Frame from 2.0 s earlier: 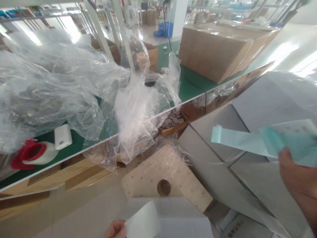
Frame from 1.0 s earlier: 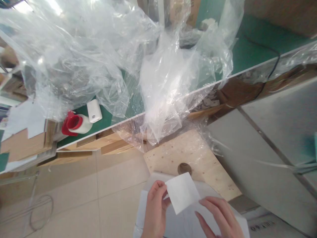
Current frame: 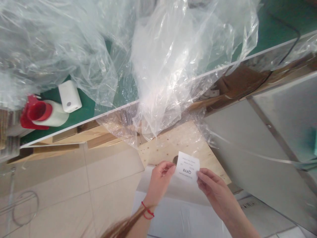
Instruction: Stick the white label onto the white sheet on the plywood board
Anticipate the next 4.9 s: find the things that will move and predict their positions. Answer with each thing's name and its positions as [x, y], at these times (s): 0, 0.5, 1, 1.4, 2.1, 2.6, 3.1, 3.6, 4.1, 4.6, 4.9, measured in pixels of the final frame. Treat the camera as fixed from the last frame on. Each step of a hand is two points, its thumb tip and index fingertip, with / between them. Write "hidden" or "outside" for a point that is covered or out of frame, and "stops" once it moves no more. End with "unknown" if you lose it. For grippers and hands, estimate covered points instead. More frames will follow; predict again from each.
white printed label: [187, 168] [186, 166] [204, 162] [205, 160] [208, 164] [204, 165] [200, 164] [199, 163] [201, 163] [198, 162] [198, 161]
left hand: [175, 166]/[176, 169] [176, 160]/[177, 165] [189, 197]/[192, 187] [182, 181]/[184, 178] [184, 192]/[187, 191] [180, 190]/[185, 191] [182, 202]/[184, 193] [189, 213]/[187, 194] [189, 191]/[180, 181] [194, 204]/[193, 193] [178, 179]/[172, 173]
right hand: [198, 172]/[197, 174] [192, 164]/[194, 168] [213, 162]/[213, 167] [215, 162]/[214, 166] [219, 166]/[218, 170] [214, 167]/[213, 171] [210, 166]/[209, 170] [208, 164]/[207, 168] [211, 165]/[209, 169] [207, 164]/[206, 169] [207, 162]/[206, 166]

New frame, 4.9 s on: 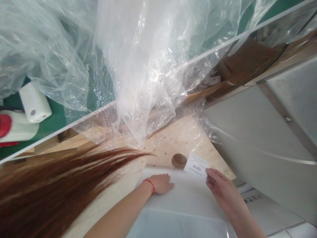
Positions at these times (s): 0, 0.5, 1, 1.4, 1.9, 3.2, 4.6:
white printed label: [197, 167] [187, 175] [194, 168] [194, 167] [192, 165] [197, 162] [195, 162]
left hand: [176, 186]/[170, 177] [172, 169]/[171, 175] [170, 199]/[180, 204] [172, 201]/[178, 206] unknown
right hand: [208, 170]/[207, 172] [196, 174]/[194, 176] [205, 169]/[203, 171] [204, 169]/[203, 170] [203, 165]/[201, 168] [206, 164]/[204, 166] [206, 164]/[204, 166]

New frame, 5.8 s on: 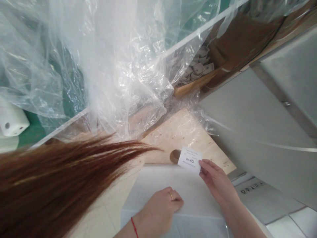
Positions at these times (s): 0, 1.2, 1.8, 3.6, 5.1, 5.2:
white printed label: [190, 160] [190, 159] [183, 170] [176, 183] [176, 187] [176, 187]
left hand: [177, 211]/[183, 210] [178, 231]/[175, 201] [168, 195]/[169, 202] [165, 192]/[164, 182] [167, 197]/[165, 186] [167, 198]/[165, 187]
right hand: [200, 161]/[199, 162] [199, 160]/[199, 162] [193, 169]/[192, 170] [184, 186]/[185, 175] [185, 191]/[183, 178] [185, 191]/[183, 178]

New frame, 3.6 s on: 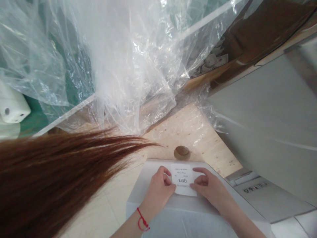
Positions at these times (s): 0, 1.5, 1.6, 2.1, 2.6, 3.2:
white printed label: [183, 179] [183, 183] [183, 183] [183, 184] [182, 184] [182, 187]
left hand: [171, 188]/[171, 178] [174, 193]/[172, 182] [173, 194]/[172, 182] [172, 195]/[172, 183] [198, 217]/[196, 205] [183, 198]/[181, 189]

